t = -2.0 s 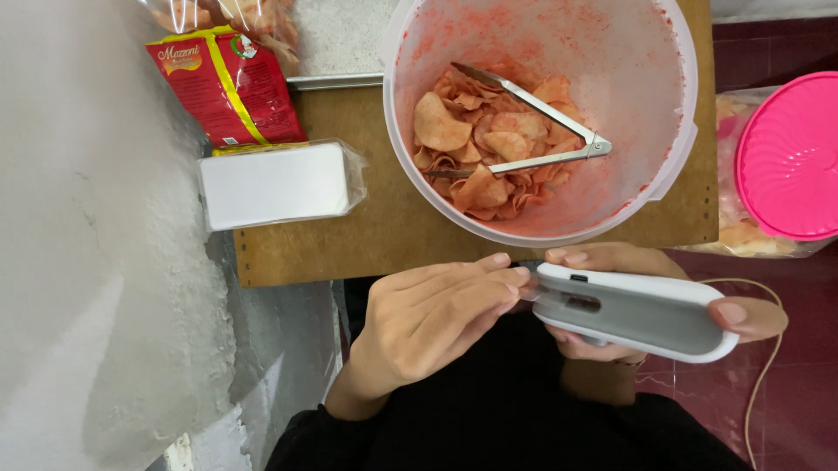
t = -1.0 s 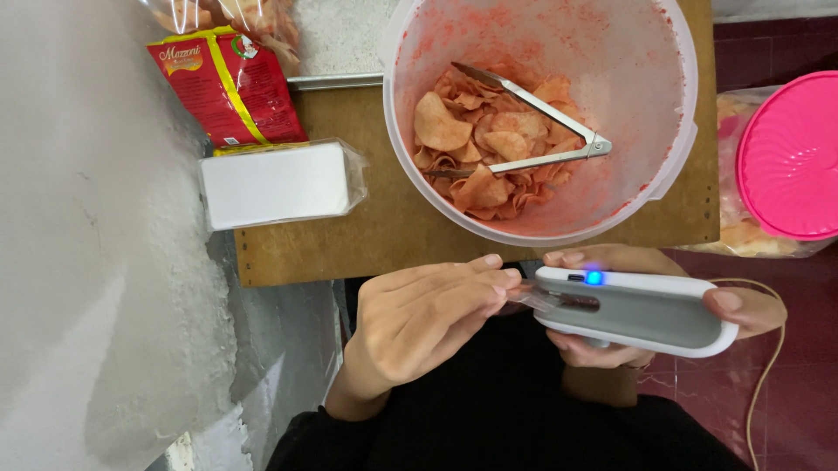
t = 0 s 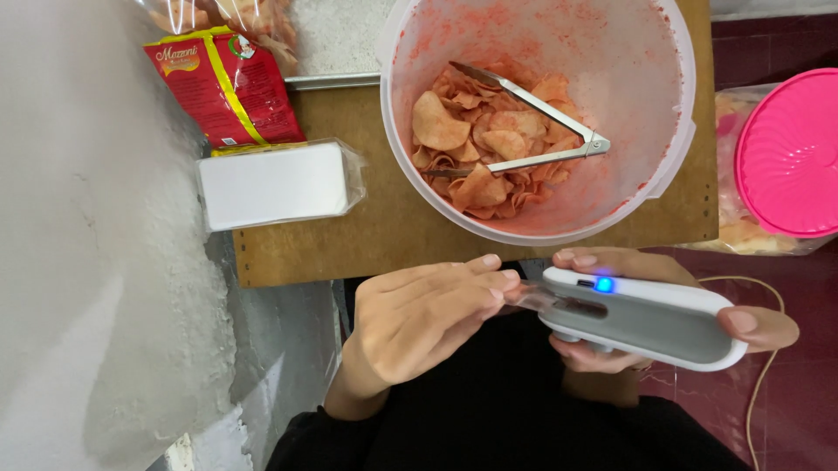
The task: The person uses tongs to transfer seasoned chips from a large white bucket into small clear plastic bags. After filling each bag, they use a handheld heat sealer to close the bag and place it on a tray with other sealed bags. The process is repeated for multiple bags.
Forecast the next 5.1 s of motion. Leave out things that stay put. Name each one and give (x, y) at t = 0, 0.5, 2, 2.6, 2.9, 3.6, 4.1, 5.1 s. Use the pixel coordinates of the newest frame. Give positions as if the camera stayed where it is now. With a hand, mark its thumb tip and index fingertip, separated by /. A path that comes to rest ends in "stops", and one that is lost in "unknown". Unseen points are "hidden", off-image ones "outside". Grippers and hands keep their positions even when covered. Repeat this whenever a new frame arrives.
white and grey handheld heat sealer: (642, 318) (636, 310) (642, 327) (646, 328) (648, 327) (643, 332) (786, 168) (643, 156)
small clear bag full of chips: (528, 297) (528, 294) (532, 307) (529, 307) (529, 306) (532, 317) (491, 280) (489, 288)
left hand: (490, 311)/(494, 295) (490, 312)/(501, 296) (528, 317)/(514, 301) (522, 315)/(508, 301) (523, 314)/(508, 298) (526, 330)/(524, 310) (478, 264)/(483, 256) (482, 256)/(479, 251)
right hand: (731, 324)/(579, 270) (649, 325)/(566, 257) (739, 341)/(575, 277) (760, 341)/(580, 274) (741, 345)/(579, 275) (756, 344)/(588, 275) (788, 181)/(831, 165) (716, 235)/(674, 213)

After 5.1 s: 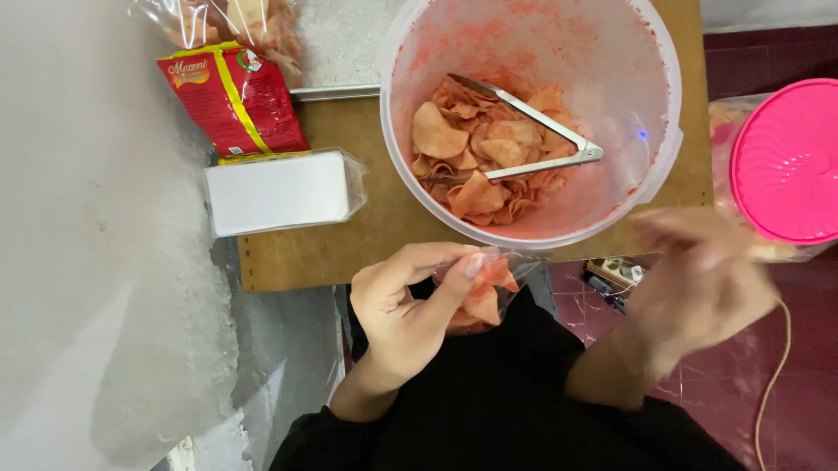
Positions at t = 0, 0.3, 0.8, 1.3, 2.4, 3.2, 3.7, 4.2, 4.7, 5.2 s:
small clear bag full of chips: (482, 290) (486, 299) (505, 298) (489, 312) outside outside outside outside stops
left hand: (475, 260)/(473, 255) (482, 275)/(486, 264) (481, 270)/(506, 257) (465, 270)/(484, 256) outside outside outside outside (309, 88)/(407, 103) (260, 256)/(292, 246)
right hand: (699, 239)/(661, 219) (543, 279)/(546, 263) (587, 259)/(565, 261) (546, 274)/(534, 263) outside outside outside outside unknown

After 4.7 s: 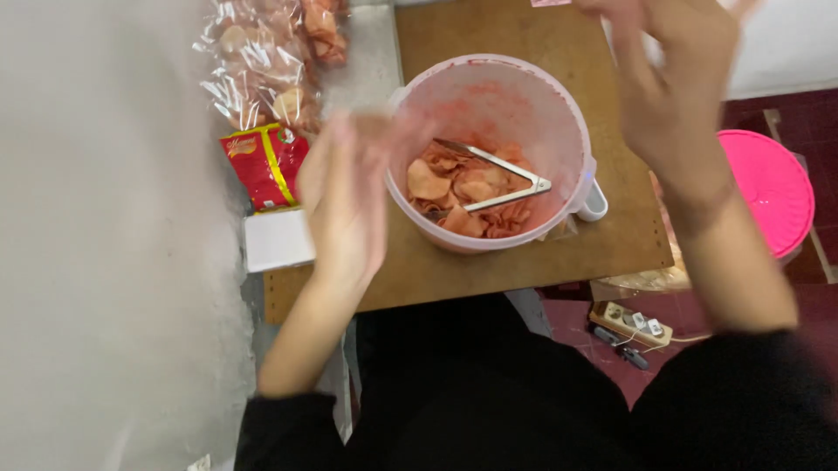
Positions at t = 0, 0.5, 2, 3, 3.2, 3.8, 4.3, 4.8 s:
small clear plastic bag: hidden hidden (387, 251) (447, 282) (460, 338) (485, 335) (433, 333) (410, 315)
metal tongs: (500, 181) (500, 181) (500, 181) (500, 181) (500, 181) (500, 181) (486, 193) (489, 162)
left hand: (337, 136)/(390, 143) (288, 290)/(313, 282) (312, 258)/(268, 243) (413, 299)/(404, 301) (447, 342)/(448, 335) (472, 334)/(485, 330) (420, 286)/(433, 291) (403, 292)/(412, 281)

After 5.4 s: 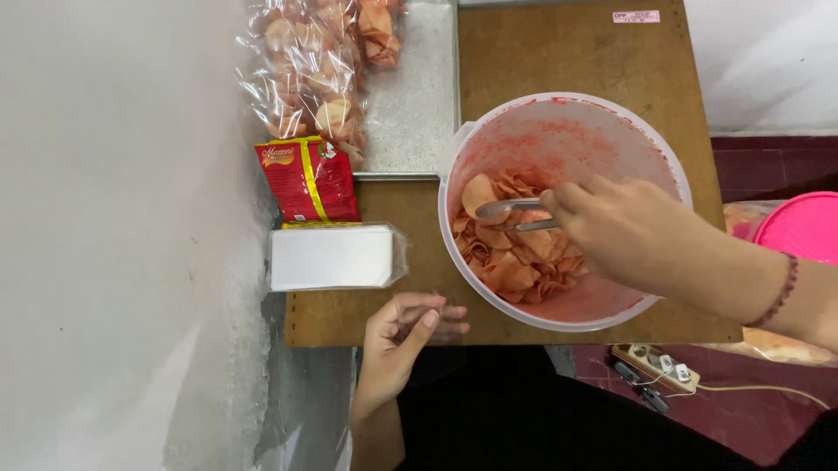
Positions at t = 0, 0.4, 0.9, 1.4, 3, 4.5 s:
small clear plastic bag: (437, 343) (440, 346) (438, 347) (421, 340) (538, 299) (547, 290)
metal tongs: (537, 213) (570, 192) (561, 214) (666, 154) (711, 183) (731, 182)
large round seasoned chips: (482, 198) (508, 205) (502, 208) (547, 164) (573, 227) (556, 241)
left hand: (435, 315)/(444, 305) (437, 318)/(447, 307) (434, 316)/(444, 307) (439, 331)/(456, 298) (554, 280)/(585, 265) (539, 269)/(538, 281)
right hand: (584, 225)/(558, 206) (619, 207)/(597, 182) (622, 221)/(587, 198) (722, 188)/(686, 149) (800, 187)/(736, 152) (833, 215)/(789, 154)

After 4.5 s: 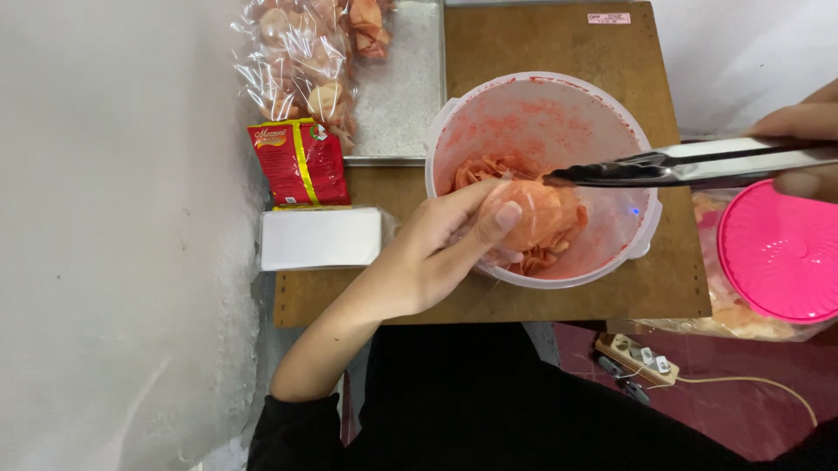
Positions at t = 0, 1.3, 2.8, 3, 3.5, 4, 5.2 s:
small clear plastic bag: (521, 235) (526, 234) (518, 243) (520, 243) (521, 249) (508, 262) (392, 229)
metal tongs: (694, 164) (685, 169) (677, 189) (678, 190) (663, 191) (614, 219) (568, 205)
large round seasoned chips: (534, 215) (534, 217) (518, 243) (520, 246) (519, 252) (483, 292) (375, 261)
left hand: (513, 210)/(515, 233) (518, 205)/(532, 194) (522, 200)/(564, 197) (525, 204)/(564, 189) (529, 207)/(573, 197) (541, 205)/(582, 207) (387, 257)/(406, 210)
right hand: (783, 189)/(743, 135) (766, 191)/(722, 144) (745, 203)/(695, 155) (753, 211)/(695, 157) (697, 193)/(659, 169) (631, 221)/(589, 210) (614, 212)/(591, 184)

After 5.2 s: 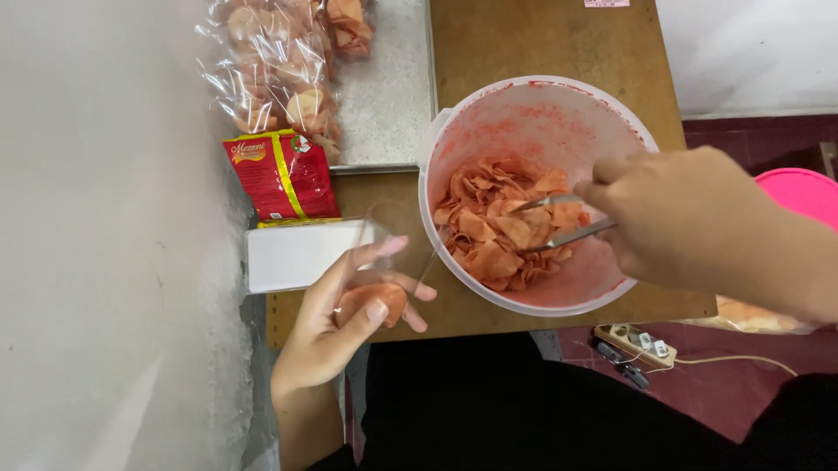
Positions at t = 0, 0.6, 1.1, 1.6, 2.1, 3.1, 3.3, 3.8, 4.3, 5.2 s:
small clear plastic bag: (388, 268) (396, 267) (398, 269) (396, 273) (399, 269) (399, 269) (397, 269) (404, 271) (426, 287) (437, 293)
metal tongs: (574, 218) (551, 231) (572, 203) (553, 197) (588, 157) (545, 216) (550, 224) (607, 191) (652, 191) (652, 200)
large round seasoned chips: (371, 305) (380, 303) (383, 303) (382, 306) (385, 304) (386, 303) (382, 302) (390, 305) (410, 313) (423, 317)
pale orange seasoned chip: hidden hidden hidden hidden (499, 228) (499, 228) (499, 226) (486, 215) (504, 214) (476, 256)
left hand: (384, 303)/(402, 242) (391, 300)/(409, 248) (394, 298)/(415, 248) (393, 301)/(415, 251) (395, 299)/(415, 251) (394, 298)/(415, 251) (393, 295)/(413, 250) (400, 299)/(422, 251) (432, 318)/(436, 257) (446, 331)/(452, 256)
right hand: (623, 227)/(597, 196) (632, 237)/(592, 215) (653, 196)/(594, 177) (619, 192)/(583, 171) (629, 159)/(613, 139) (614, 200)/(571, 185) (619, 208)/(587, 200) (652, 195)/(625, 160) (716, 207)/(666, 171) (711, 225)/(658, 180)

